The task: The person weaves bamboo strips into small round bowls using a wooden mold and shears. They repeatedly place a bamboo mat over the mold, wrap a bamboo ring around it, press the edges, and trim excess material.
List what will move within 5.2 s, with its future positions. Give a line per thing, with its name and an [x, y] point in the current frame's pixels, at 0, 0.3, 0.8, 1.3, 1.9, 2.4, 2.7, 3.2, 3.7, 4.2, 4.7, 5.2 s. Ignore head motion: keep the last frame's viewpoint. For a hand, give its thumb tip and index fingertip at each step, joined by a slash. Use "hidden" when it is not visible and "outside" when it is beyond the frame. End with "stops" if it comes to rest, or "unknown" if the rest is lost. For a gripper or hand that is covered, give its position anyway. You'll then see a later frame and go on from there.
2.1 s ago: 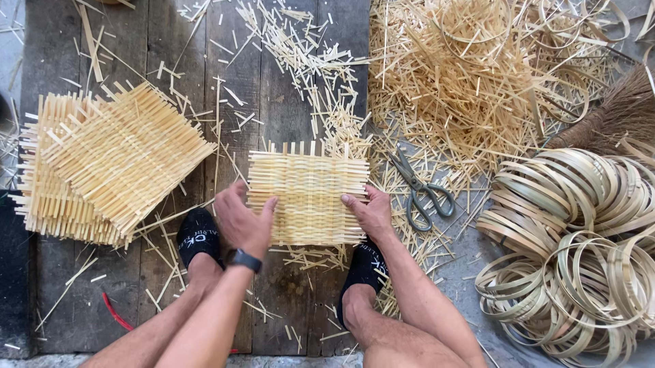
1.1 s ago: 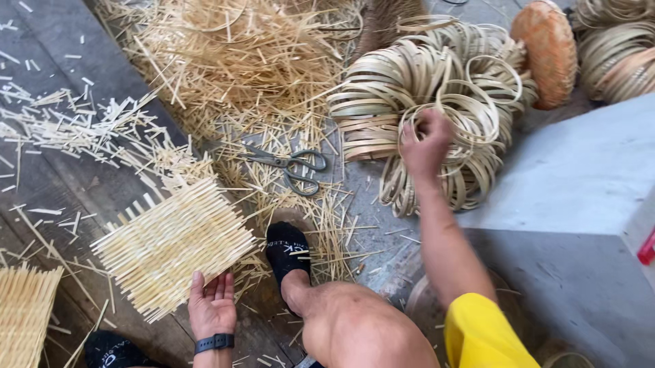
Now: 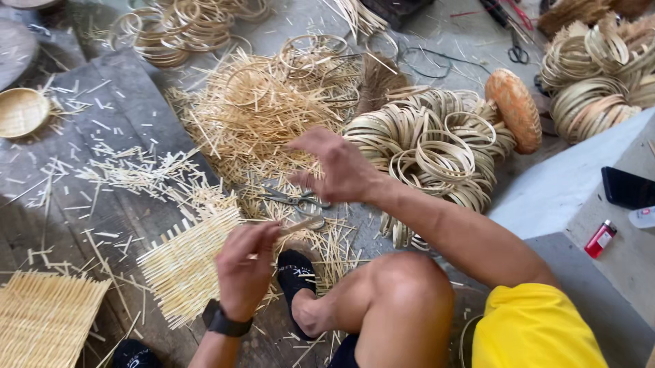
woven bamboo mat: [189, 264] [189, 264] [189, 264] [189, 264] [189, 264] [189, 264] [189, 264] [189, 264] [189, 264] [189, 264] [189, 264] [181, 249]
thin bamboo ring: [297, 226] [278, 259] [264, 284] [216, 252] [209, 266] [211, 273] [190, 259] [207, 261] [207, 259] [212, 260] [212, 261] [215, 251]
left hand: [279, 228]/[279, 218] [212, 229]/[227, 228] [164, 229]/[200, 267] [115, 241]/[155, 240] [148, 237]/[144, 261] [162, 245]/[153, 264] [127, 255]/[136, 254] [173, 279]/[165, 265] [173, 276]/[171, 274] [178, 277]/[175, 276] [176, 279]/[175, 278] [186, 237]/[189, 231]
right hand: [288, 181]/[288, 149] [231, 238]/[231, 220] [203, 260]/[204, 253] [203, 198]/[206, 193] [221, 202]/[245, 222] [221, 214]/[249, 227] [228, 228]/[230, 230] [231, 237]/[231, 232] [234, 236]/[235, 231] [233, 233]/[236, 229] [236, 235]/[238, 231] [217, 298]/[187, 254]

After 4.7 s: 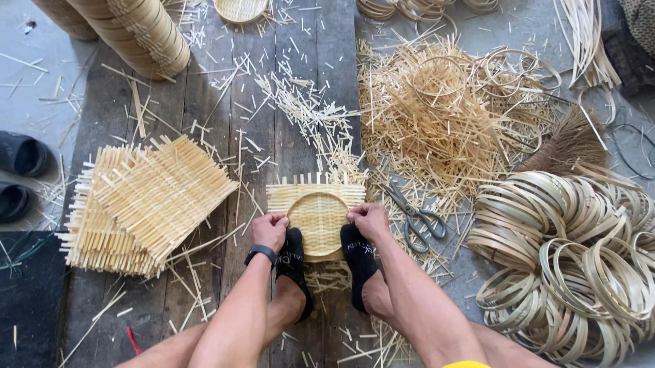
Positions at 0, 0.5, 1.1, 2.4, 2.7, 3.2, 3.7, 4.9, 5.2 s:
woven bamboo mat: [316, 218] [325, 205] [334, 201] [328, 207] [327, 216] [324, 219] [326, 218] [346, 195] [338, 202]
thin bamboo ring: [318, 224] [329, 219] [335, 215] [328, 218] [324, 226] [321, 227] [321, 225] hidden hidden
metal shears: [414, 217] [414, 217] [414, 217] [414, 217] [414, 217] [414, 217] [414, 217] [400, 234] [403, 254]
left hand: [285, 219]/[283, 218] [316, 192]/[319, 189] [321, 194]/[323, 188] [316, 192]/[317, 190] [317, 193]/[317, 198] [313, 192]/[308, 205] [320, 198]/[310, 205] [346, 233]/[335, 200] [342, 242]/[338, 201]
right hand: [349, 216]/[352, 213] [314, 259]/[313, 208] [312, 253]/[316, 213] [322, 233]/[315, 212] [327, 194]/[328, 199] [328, 190]/[330, 206] [337, 184]/[341, 202] [412, 255]/[414, 248] [399, 260]/[416, 263]

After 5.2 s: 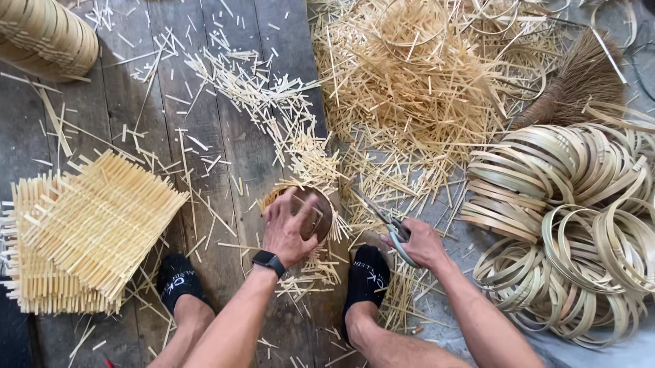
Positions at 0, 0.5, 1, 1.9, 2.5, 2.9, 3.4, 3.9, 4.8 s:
woven bamboo mat: [292, 213] [301, 209] [304, 205] [305, 214] [306, 219] [308, 220] hidden hidden hidden
round wooden mold: [305, 217] [313, 216] [311, 213] [315, 222] [315, 221] [318, 225] [312, 229] [314, 226] [306, 228]
metal shears: [392, 229] [362, 207] [376, 201] [369, 205] [361, 204] [357, 206] [367, 211] [364, 207] [363, 205]
left hand: [317, 234]/[305, 193] [321, 236]/[299, 191] [324, 238]/[294, 190] [310, 245]/[320, 201] [326, 241]/[308, 202] [320, 248]/[312, 204] [312, 258]/[316, 204] [314, 246]/[310, 203] [304, 254]/[321, 220]
right hand: [385, 241]/[406, 240] [381, 212]/[386, 209] [390, 205]/[400, 206] [383, 209]/[394, 205] [372, 213]/[382, 199] [371, 220]/[381, 200] [381, 214]/[382, 211] [376, 210]/[383, 204] [385, 208]/[386, 206]

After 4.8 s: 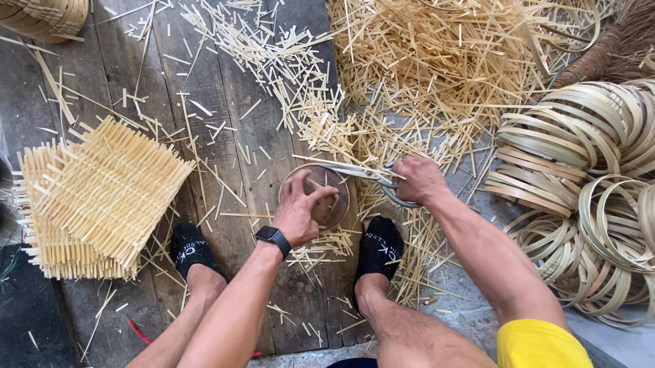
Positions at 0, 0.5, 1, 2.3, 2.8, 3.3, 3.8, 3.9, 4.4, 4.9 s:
thin bamboo ring: [314, 197] [316, 191] [334, 208] [331, 206] [323, 211] [317, 198] [313, 193] [307, 195] [327, 199] [336, 200]
round wooden mold: [316, 199] [315, 193] [329, 206] [331, 196] [323, 194] [317, 179] [316, 174] [315, 178] [334, 181] [340, 181]
metal shears: [379, 177] [385, 170] [431, 147] stops
left hand: [313, 226]/[332, 192] [331, 219]/[334, 188] [329, 174]/[325, 166] [303, 189]/[294, 187] [307, 210]/[313, 208] [307, 204]/[311, 200] [308, 196]/[305, 190] [297, 200]/[292, 184] [314, 169]/[310, 160] [317, 167]/[318, 159]
right hand: [403, 179]/[405, 176] [395, 177]/[404, 175] [363, 187]/[364, 172] [356, 189]/[361, 182] [355, 196]/[356, 198] [346, 199]/[348, 198] [341, 195]/[340, 198] [354, 184]/[356, 179] [321, 211]/[352, 173] [326, 198]/[355, 178]

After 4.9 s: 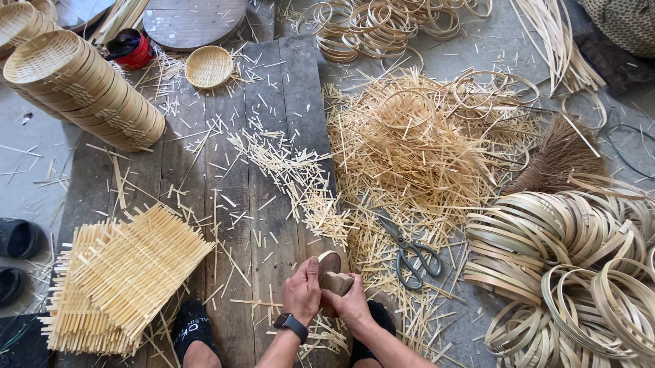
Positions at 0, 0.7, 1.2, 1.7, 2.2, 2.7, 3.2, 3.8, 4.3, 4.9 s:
woven bamboo mat: hidden hidden [290, 287] [284, 283] [265, 224] [255, 158] [243, 81] stops
thin bamboo ring: [325, 274] [321, 275] [290, 287] [284, 283] [265, 224] [255, 158] [243, 81] stops
round wooden mold: [332, 278] [326, 280] [342, 290] [344, 309] [351, 306] [331, 302] [305, 295] [299, 285] stops
woven bamboo mat: [143, 269] [143, 269] [143, 269] [143, 269] [143, 269] [143, 269] [143, 269] [139, 262] [157, 268] [132, 258]
left hand: [312, 261]/[313, 259] [306, 257]/[308, 256] [258, 267]/[265, 281] [243, 283]/[253, 288] [242, 244]/[241, 244] [307, 282]/[314, 301] [241, 277]/[228, 257] [121, 274]/[116, 261] [192, 312]/[149, 272] [96, 272]/[94, 279]
right hand: [320, 290]/[344, 276] [314, 294]/[341, 275] [347, 298]/[344, 289] [355, 314]/[347, 305] [363, 312]/[355, 304] [343, 308]/[340, 287] [326, 293]/[324, 286] [353, 280]/[344, 284] stops

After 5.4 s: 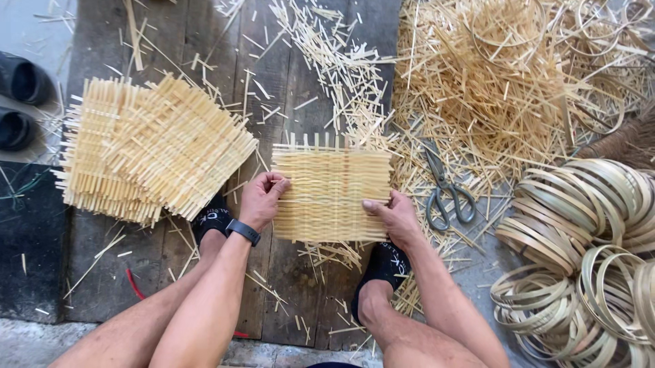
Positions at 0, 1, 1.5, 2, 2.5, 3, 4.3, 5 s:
woven bamboo mat: [331, 192] [352, 192] stops
thin bamboo ring: hidden hidden outside [543, 316] [410, 312] [369, 186] [352, 195] [350, 192]
left hand: [287, 181]/[285, 181] [302, 179]/[271, 160] [276, 172]/[254, 160] [503, 258]/[507, 232] [365, 173]/[364, 238] [290, 135]/[316, 150] [317, 186]/[314, 181] [317, 189]/[312, 184]
right hand: [365, 204]/[368, 194] [512, 213]/[522, 213] outside [566, 272]/[577, 252] [398, 240]/[394, 235] [461, 171]/[425, 174] [389, 191]/[390, 185] [387, 190]/[389, 184]

